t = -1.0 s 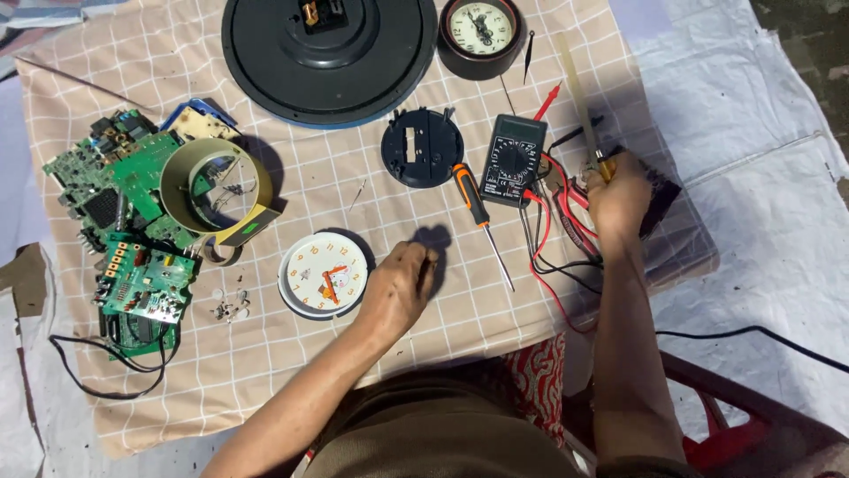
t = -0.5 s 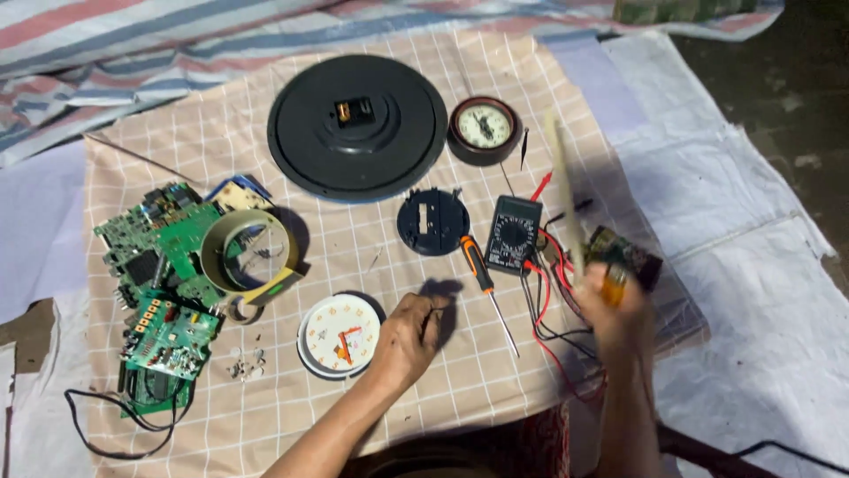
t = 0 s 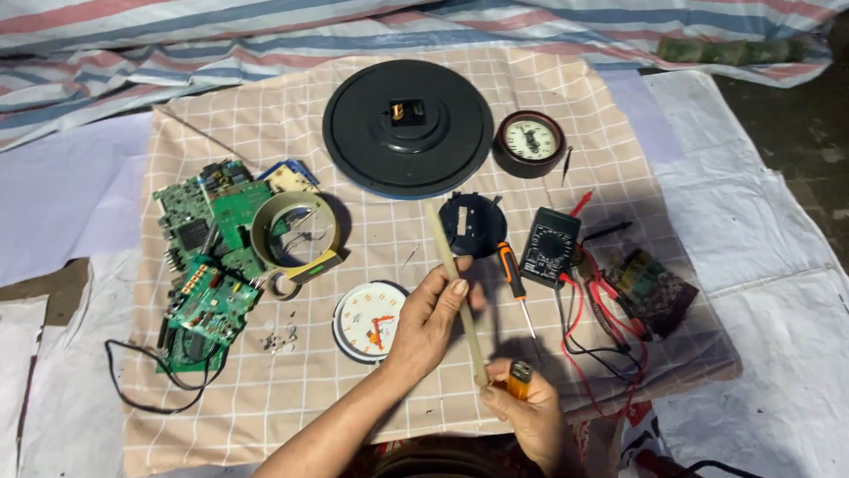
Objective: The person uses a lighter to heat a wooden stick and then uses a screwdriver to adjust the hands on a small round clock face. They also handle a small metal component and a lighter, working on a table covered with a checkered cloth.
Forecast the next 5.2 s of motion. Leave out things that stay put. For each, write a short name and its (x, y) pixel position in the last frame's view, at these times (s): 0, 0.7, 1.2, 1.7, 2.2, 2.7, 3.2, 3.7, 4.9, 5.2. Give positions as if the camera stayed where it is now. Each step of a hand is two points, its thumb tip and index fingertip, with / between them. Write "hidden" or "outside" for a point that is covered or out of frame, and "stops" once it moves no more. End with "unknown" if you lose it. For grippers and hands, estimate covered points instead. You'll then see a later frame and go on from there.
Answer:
long pale stick: (458, 292) (378, 375) (388, 378) (386, 375) (393, 375) (395, 377) (399, 373) (401, 371) (393, 361) (394, 369)
orange lighter: (519, 381) (484, 338) (475, 361) (465, 353) (481, 364) (476, 361) (475, 360) (475, 359) (477, 303) (477, 303)
left hand: (462, 284)/(473, 263) (381, 392)/(388, 358) (401, 385)/(407, 359) (395, 383)/(399, 358) (402, 384)/(408, 359) (406, 385)/(410, 360) (405, 381)/(410, 359) (408, 380)/(413, 357) (395, 375)/(401, 355) (397, 373)/(411, 352)
right hand: (484, 391)/(489, 373) (471, 341)/(460, 345) (482, 327)/(457, 365) (468, 344)/(460, 332) (479, 327)/(467, 368) (473, 320)/(461, 349) (472, 321)/(461, 349) (471, 321)/(459, 348) (502, 295)/(510, 281) (520, 300)/(531, 279)

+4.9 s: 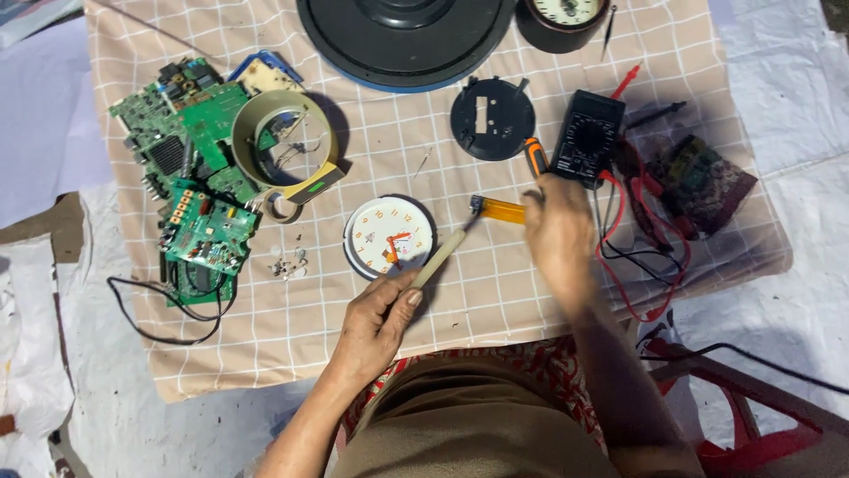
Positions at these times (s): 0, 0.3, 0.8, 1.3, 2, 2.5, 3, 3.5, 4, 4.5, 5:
long pale stick: (418, 281) (423, 290) (421, 293) (420, 293) (429, 301) (407, 288) (645, 137) (646, 152) (660, 141) stops
orange and black screwdriver: (539, 162) (553, 199) (609, 249) (604, 247) (602, 248) (661, 230) (814, 274) (836, 283) (573, 269) (466, 269) (456, 272)
left hand: (418, 294)/(423, 273) (421, 292)/(434, 269) (418, 300)/(430, 276) (417, 300)/(429, 274) (430, 314)/(440, 287) (418, 281)/(423, 248) (647, 119)/(651, 110) (656, 100)/(661, 89) (333, 235)/(324, 233) (364, 242)/(372, 237) (377, 244)/(379, 236)
right hand: (528, 199)/(537, 183) (546, 203)/(559, 179) (627, 250)/(611, 230) (609, 241)/(596, 239) (605, 241)/(592, 235) (699, 242)/(696, 215) (815, 308)/(834, 283) outside (647, 299)/(596, 266) (492, 300)/(501, 275) (483, 303)/(488, 284)

